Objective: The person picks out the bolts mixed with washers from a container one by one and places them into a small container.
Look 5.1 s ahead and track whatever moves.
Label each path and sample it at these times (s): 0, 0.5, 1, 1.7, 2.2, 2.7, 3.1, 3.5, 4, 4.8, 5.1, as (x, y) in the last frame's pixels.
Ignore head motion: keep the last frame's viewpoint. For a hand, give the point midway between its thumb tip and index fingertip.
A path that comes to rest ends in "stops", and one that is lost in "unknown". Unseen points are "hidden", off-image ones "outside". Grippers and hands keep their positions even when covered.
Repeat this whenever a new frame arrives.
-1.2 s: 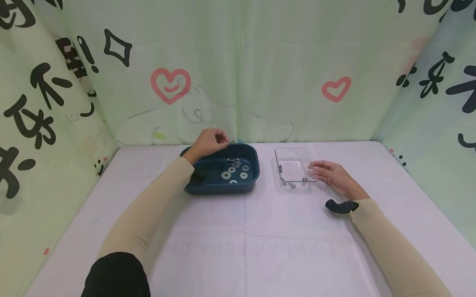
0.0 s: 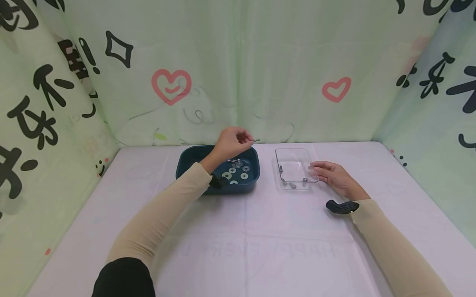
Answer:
thin silver bolt: (257, 141) (274, 141) (289, 146) (298, 155) (300, 156) (292, 175) stops
left hand: (258, 143) (274, 143) (290, 147) (299, 156) (301, 156) (304, 153) (301, 152) (296, 150) (283, 146) (254, 139) (248, 141)

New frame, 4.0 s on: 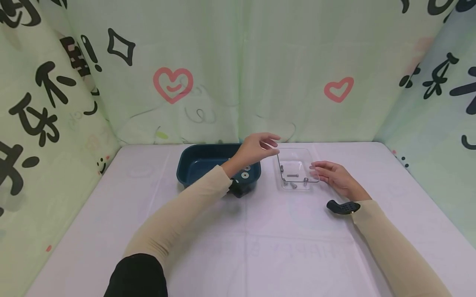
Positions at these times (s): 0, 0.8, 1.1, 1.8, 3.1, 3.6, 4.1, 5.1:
left hand: (285, 146) (255, 138) (249, 140) (246, 145) (240, 158) (239, 158) (240, 162) (237, 164)

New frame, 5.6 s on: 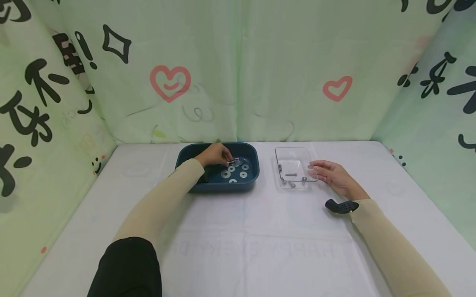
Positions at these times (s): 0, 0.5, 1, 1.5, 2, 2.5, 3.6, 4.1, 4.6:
thick silver bolt: (233, 161) (231, 164) (230, 164) (232, 161) (232, 157) (231, 147) (239, 141) (250, 143) (266, 146)
left hand: (237, 163) (236, 165) (236, 165) (237, 162) (237, 156) (236, 147) (242, 141) (254, 143) (269, 147)

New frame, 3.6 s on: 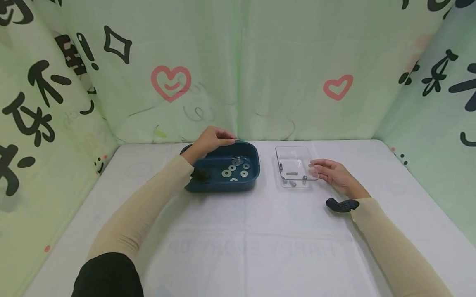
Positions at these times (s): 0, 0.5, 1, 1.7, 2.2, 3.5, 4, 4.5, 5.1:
thick silver bolt: (239, 140) (250, 142) (267, 145) (286, 148) (294, 147) (298, 151) (297, 154) (294, 154) (285, 169)
left hand: (242, 141) (254, 142) (269, 146) (288, 147) (296, 147) (301, 150) stops

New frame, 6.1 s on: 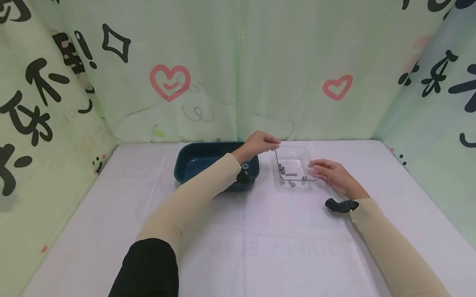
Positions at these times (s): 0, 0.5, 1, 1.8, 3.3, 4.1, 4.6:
left hand: (285, 145) (275, 141) (259, 140) (247, 146) (242, 156) (245, 159) (243, 160)

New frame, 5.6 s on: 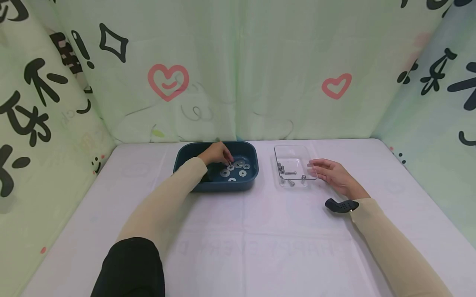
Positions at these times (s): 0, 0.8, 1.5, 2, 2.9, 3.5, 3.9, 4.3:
thin silver bolt: (231, 163) (229, 165) (228, 165) (230, 163) (231, 149) (236, 137) (246, 137) (260, 137)
left hand: (237, 162) (235, 165) (234, 164) (234, 163) (235, 150) (239, 139) (249, 135) (263, 135)

